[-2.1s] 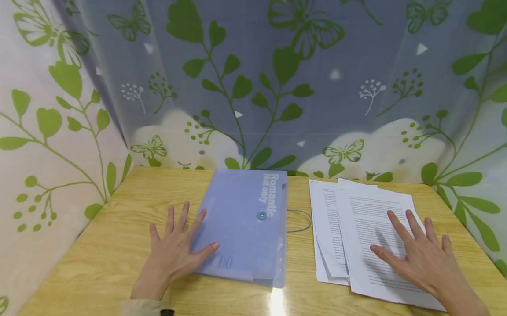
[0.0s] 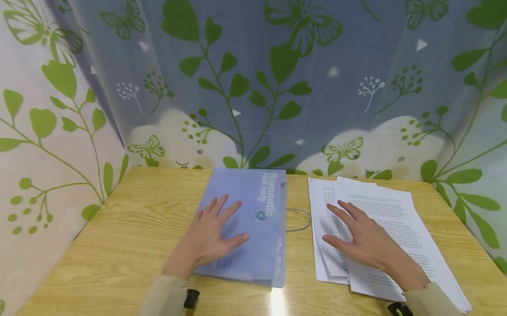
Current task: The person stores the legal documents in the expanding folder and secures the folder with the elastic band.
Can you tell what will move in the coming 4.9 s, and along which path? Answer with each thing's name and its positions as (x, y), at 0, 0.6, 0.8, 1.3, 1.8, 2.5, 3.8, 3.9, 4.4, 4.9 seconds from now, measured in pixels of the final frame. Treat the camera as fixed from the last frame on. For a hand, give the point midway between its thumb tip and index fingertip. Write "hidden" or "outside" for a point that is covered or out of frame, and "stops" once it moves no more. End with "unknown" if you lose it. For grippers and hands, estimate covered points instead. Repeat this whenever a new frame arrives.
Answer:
left hand: (245, 214) (262, 215) (266, 217) (276, 224) (281, 235) (281, 237) (272, 220) (270, 219) (263, 203) (258, 199)
right hand: (323, 218) (301, 216) (296, 216) (288, 216) (284, 212) stops

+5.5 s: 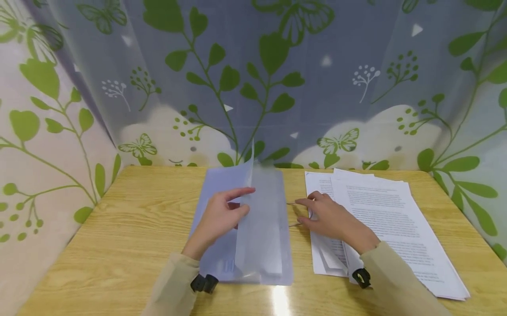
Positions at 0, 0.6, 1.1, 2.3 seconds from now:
right hand: (296, 208) (325, 208) (357, 210) (412, 227)

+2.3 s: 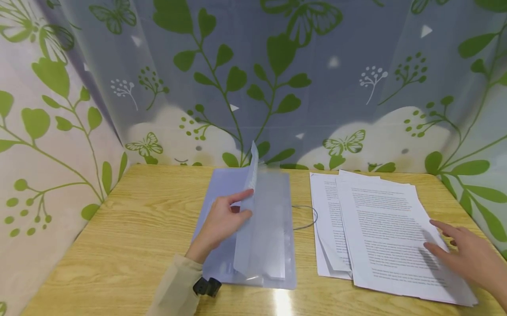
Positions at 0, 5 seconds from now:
bunch of white printed documents: (394, 232) (411, 223)
right hand: (419, 230) (451, 221)

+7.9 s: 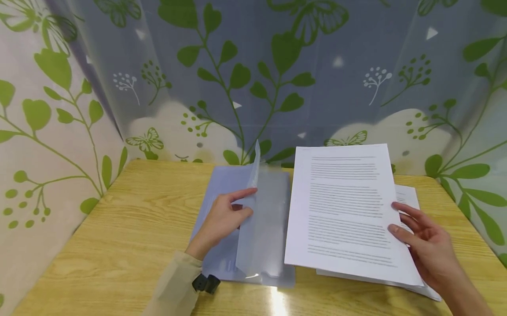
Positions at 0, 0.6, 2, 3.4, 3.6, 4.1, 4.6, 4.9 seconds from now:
bunch of white printed documents: (348, 208) (337, 207) (307, 210) (298, 210) (297, 210) (293, 210) (287, 210) (284, 210)
right hand: (385, 212) (373, 210) (343, 208) (331, 204) (328, 203) (325, 201) (321, 201) (318, 200)

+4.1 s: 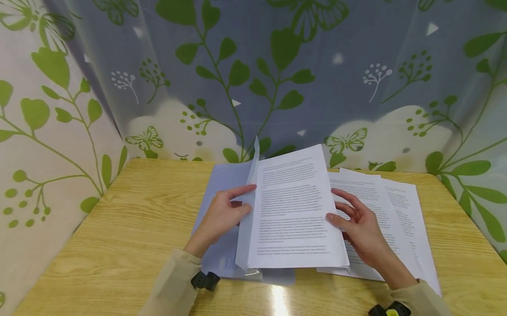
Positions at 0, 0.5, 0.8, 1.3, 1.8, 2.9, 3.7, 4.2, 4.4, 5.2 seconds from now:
bunch of white printed documents: (292, 208) (287, 208) (284, 208) (280, 208) (277, 208) (271, 211) (267, 212) (265, 211) stops
right hand: (325, 199) (321, 199) (318, 198) (313, 198) (309, 197) (299, 201) (292, 202) (287, 202) stops

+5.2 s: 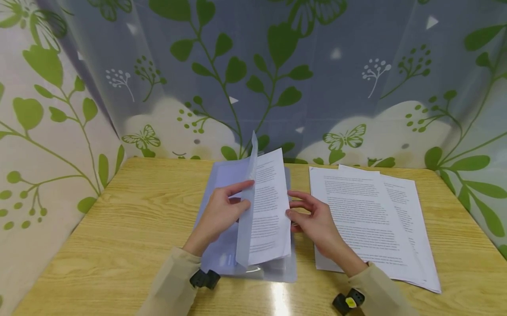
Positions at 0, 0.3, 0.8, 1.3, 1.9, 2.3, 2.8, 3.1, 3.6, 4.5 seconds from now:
right hand: (286, 200) (284, 201) (282, 204) (280, 208) (276, 212) (277, 211) (277, 212) (279, 211) (291, 210) (326, 208)

